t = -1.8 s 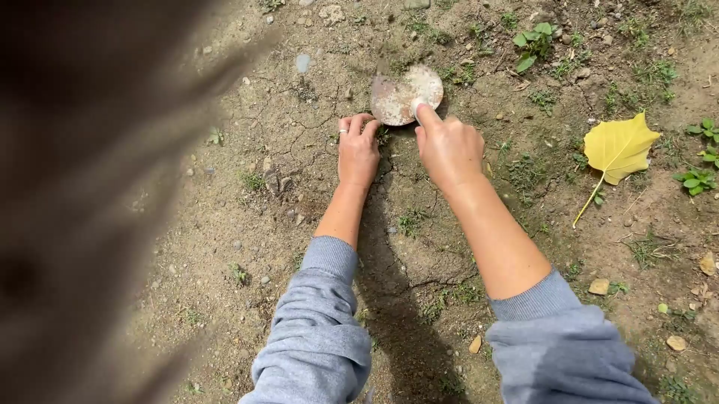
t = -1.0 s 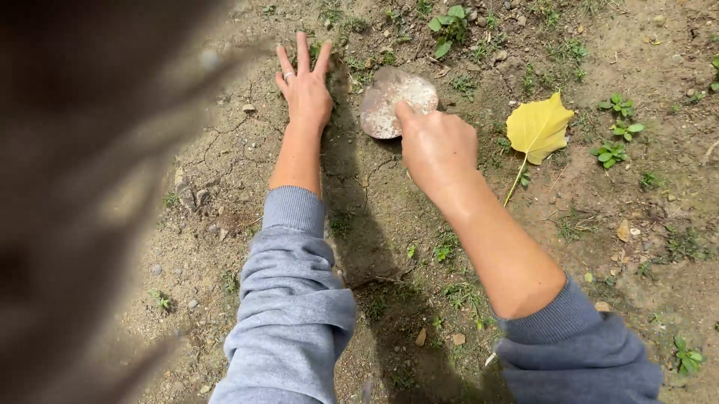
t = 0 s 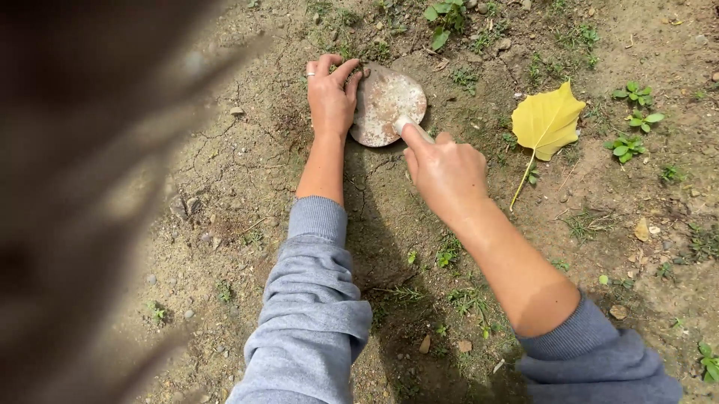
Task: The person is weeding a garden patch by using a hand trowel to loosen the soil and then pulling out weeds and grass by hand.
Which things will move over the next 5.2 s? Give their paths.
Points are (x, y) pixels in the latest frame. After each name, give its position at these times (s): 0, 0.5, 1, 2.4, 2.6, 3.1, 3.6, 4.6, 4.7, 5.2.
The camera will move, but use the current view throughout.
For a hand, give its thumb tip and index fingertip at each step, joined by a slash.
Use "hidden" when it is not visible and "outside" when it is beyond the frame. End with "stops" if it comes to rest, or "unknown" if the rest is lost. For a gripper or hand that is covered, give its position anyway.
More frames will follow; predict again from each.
rusty hand trowel with white handle: (392, 112) (396, 132) (491, 274) (490, 173) (478, 223) (403, 303) (374, 281) (550, 281) (569, 303) (559, 312)
bunch of weeds and grass: (346, 76) (347, 94) (422, 195) (426, 154) (390, 186) (301, 233) (316, 213) (360, 265) (400, 271) (459, 268)
left hand: (361, 73)/(357, 60) (330, 115)/(347, 83) (428, 193)/(432, 188) (436, 152)/(434, 148) (400, 180)/(398, 177) (309, 229)/(301, 223) (323, 206)/(323, 204) (363, 262)/(367, 252) (408, 270)/(406, 258) (466, 274)/(463, 268)
right hand: (408, 149)/(402, 129) (410, 175)/(407, 150) (511, 317)/(508, 295) (486, 220)/(491, 200) (492, 276)/(492, 254) (436, 328)/(430, 307) (395, 315)/(391, 298) (597, 319)/(589, 277) (614, 337)/(604, 299) (576, 348)/(575, 319)

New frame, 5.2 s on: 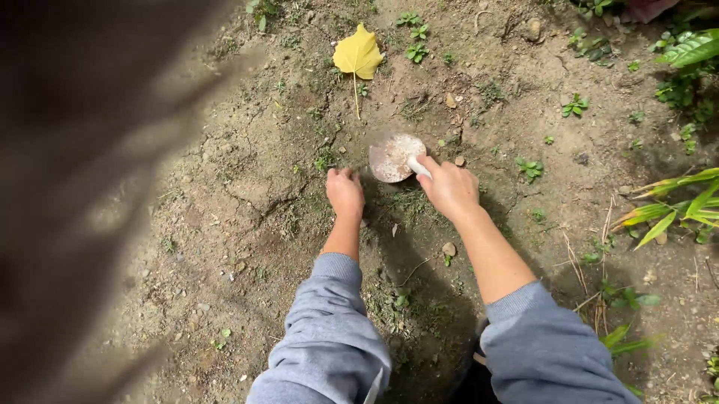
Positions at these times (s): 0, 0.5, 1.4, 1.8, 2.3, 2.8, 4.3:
rusty hand trowel with white handle: (403, 160) (426, 193) (464, 268) (462, 266) (451, 250) (458, 244) (459, 241)
bunch of weeds and grass: (355, 178) (393, 200) (397, 236) (392, 230) (368, 215) (405, 201) (401, 196)
left hand: (361, 180)/(358, 178) (400, 200)/(397, 198) (403, 237)/(400, 234) (400, 233)/(398, 230) (374, 215)/(374, 211) (408, 206)/(410, 206) (408, 199)/(401, 199)
right hand: (421, 179)/(417, 163) (441, 229)/(439, 213) (479, 300)/(470, 278) (482, 302)/(472, 279) (464, 282)/(457, 261) (487, 272)/(475, 252) (476, 272)/(467, 253)

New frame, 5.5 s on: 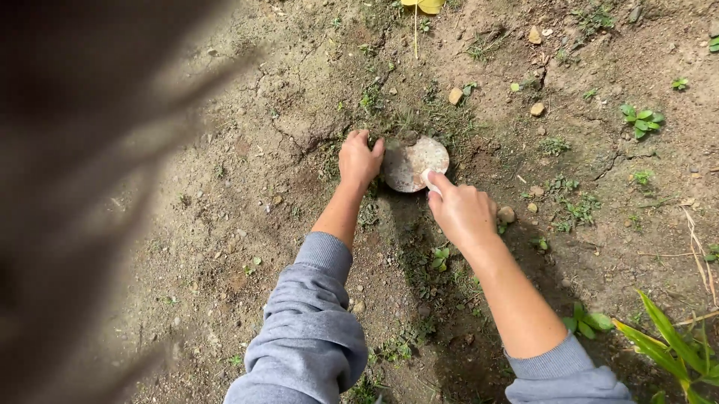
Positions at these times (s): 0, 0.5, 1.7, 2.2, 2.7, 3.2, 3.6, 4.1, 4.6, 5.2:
rusty hand trowel with white handle: (419, 167) (434, 184) (483, 166) (482, 166) (481, 160) (462, 156) (461, 152) (460, 158) (524, 215) (638, 238)
bunch of weeds and grass: (374, 141) (413, 141) (446, 125) (470, 121) (455, 122) (393, 130) (433, 121) (439, 118) (467, 173) (526, 197)
left hand: (381, 141)/(370, 135) (410, 141)/(422, 126) (440, 131)/(434, 127) (466, 134)/(481, 121) (447, 130)/(446, 130) (397, 133)/(386, 124) (422, 123)/(440, 98) (430, 111)/(427, 116) (456, 168)/(461, 168) (521, 206)/(516, 191)
right hand: (432, 198)/(427, 184) (452, 217)/(448, 202) (485, 203)/(484, 190) (481, 207)/(481, 186) (480, 203)/(482, 188) (469, 181)/(465, 172) (457, 179)/(459, 172) (461, 199)/(462, 185) (535, 244)/(527, 229) (627, 274)/(624, 256)

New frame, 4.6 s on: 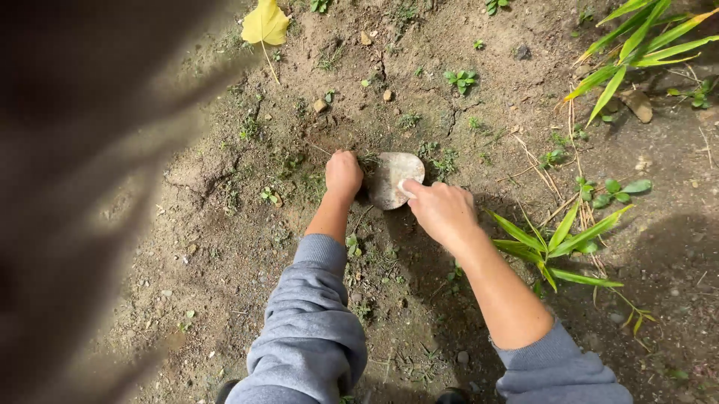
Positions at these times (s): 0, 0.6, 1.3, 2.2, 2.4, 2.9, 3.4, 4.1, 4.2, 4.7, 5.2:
rusty hand trowel with white handle: (397, 182) (477, 168) (486, 176) (482, 160) (477, 166) (463, 139) (465, 155) (457, 164) (459, 171) (474, 181) (490, 188)
bunch of weeds and grass: (362, 165) (412, 168) (437, 175) (413, 154) (428, 155) (365, 136) (410, 133) (418, 166) (419, 168) (413, 180) (477, 270)
left hand: (350, 163)/(355, 163) (410, 177)/(404, 166) (433, 185)/(451, 158) (400, 165)/(411, 133) (421, 159)/(420, 156) (364, 144)/(357, 134) (402, 129)/(396, 114) (411, 172)/(413, 165) (407, 171)/(407, 171) (407, 184)/(410, 177) (468, 264)/(479, 238)
right hand: (413, 202)/(404, 192) (481, 199)/(477, 186) (510, 172)/(506, 165) (513, 161)/(512, 155) (516, 183)/(516, 175) (477, 153)/(480, 151) (490, 168)/(496, 161) (472, 192)/(467, 182) (470, 202)/(460, 186) (505, 221)/(495, 197) (517, 230)/(524, 207)

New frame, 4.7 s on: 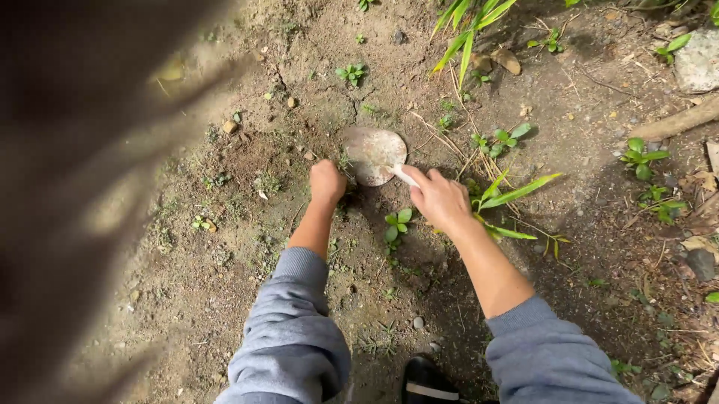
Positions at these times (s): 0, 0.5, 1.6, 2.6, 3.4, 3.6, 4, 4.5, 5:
rusty hand trowel with white handle: (380, 159) (397, 161) (517, 104) (526, 89) (488, 75) (489, 68) (485, 70) (386, 82) (380, 90)
bunch of weeds and grass: (343, 174) (412, 240) (412, 168) (476, 153) (418, 125) (435, 116) (428, 122) (317, 101) (327, 108)
left hand: (337, 179)/(339, 173) (403, 237)/(407, 210) (413, 172)/(403, 163) (471, 148)/(467, 152) (406, 128)/(407, 119) (432, 127)/(423, 103) (419, 127)/(422, 113) (306, 110)/(294, 94) (324, 111)/(309, 105)
right hand: (416, 188)/(403, 169) (430, 193)/(431, 171) (505, 153)/(521, 135) (518, 130)/(530, 108) (496, 99)/(493, 83) (495, 80)/(495, 76) (483, 95)/(487, 85) (399, 88)/(391, 80) (397, 105)/(389, 90)

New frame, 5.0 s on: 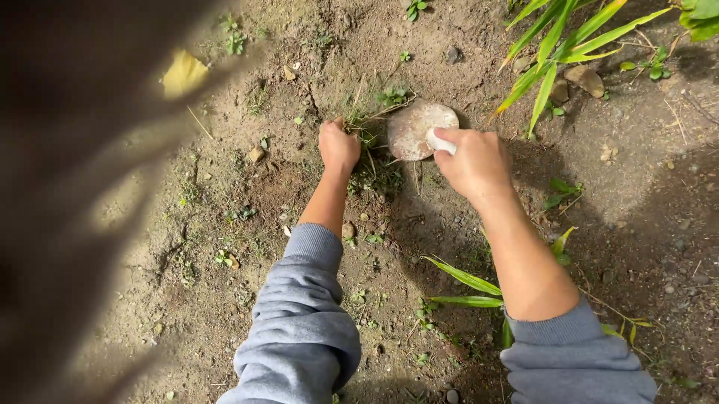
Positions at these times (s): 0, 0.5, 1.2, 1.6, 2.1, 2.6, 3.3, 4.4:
rusty hand trowel with white handle: (426, 134) (426, 128) (425, 110) (418, 164) (285, 274) (198, 305) (197, 282) (283, 236)
bunch of weeds and grass: (362, 130) (386, 109) (376, 121) (238, 171) (112, 238) (168, 261) (215, 238) (221, 235)
left hand: (358, 134)/(342, 125) (366, 115)/(379, 90) (359, 118)/(363, 122) (229, 172)/(230, 179) (90, 249)/(106, 244) (155, 274)/(162, 270) (202, 254)/(213, 255) (227, 258)/(214, 244)
right hand: (446, 154)/(437, 133) (434, 138)/(433, 132) (421, 141)/(422, 148) (419, 203)/(419, 180) (302, 289)/(298, 263) (218, 319)/(215, 300) (224, 299)/(211, 283) (298, 244)/(293, 230)

